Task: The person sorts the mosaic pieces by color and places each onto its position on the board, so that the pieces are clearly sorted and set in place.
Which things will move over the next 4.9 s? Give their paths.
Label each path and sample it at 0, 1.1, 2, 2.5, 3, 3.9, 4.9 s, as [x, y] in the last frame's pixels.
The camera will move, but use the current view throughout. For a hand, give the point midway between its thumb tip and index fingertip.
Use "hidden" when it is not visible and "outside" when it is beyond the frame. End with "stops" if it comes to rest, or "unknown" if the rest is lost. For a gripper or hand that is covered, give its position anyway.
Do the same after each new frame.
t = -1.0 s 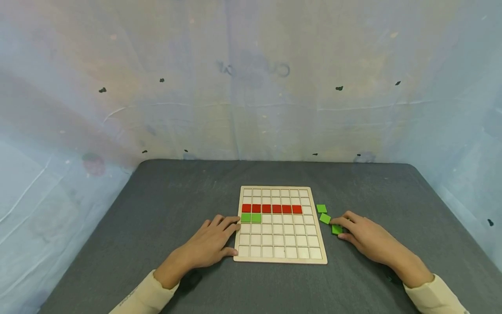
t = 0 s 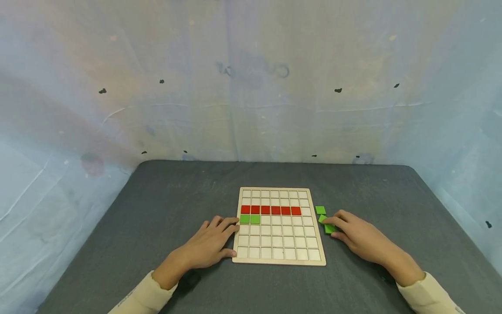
green square mosaic tile: [329, 229] [316, 227] [302, 224] [289, 218] [276, 217] [266, 219] [266, 219]
right hand: [324, 231] [311, 231] [297, 226] [284, 222] [271, 221] [259, 221] [260, 222]

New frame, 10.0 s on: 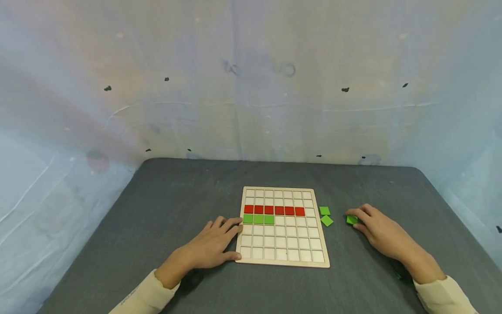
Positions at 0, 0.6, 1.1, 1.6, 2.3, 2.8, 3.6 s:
green square mosaic tile: [351, 220] [345, 220] [334, 220] [330, 219] [317, 218] [306, 218] [282, 213]
right hand: [347, 222] [340, 222] [330, 223] [325, 222] [312, 220] [302, 221] [277, 218]

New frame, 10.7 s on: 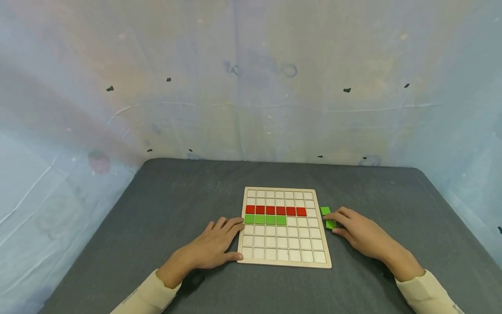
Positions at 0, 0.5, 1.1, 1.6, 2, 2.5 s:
green square mosaic tile: [331, 224] [330, 225] [330, 225] [326, 223] [319, 222] [307, 222]
right hand: [325, 227] [325, 228] [324, 227] [321, 225] [313, 224] [303, 224]

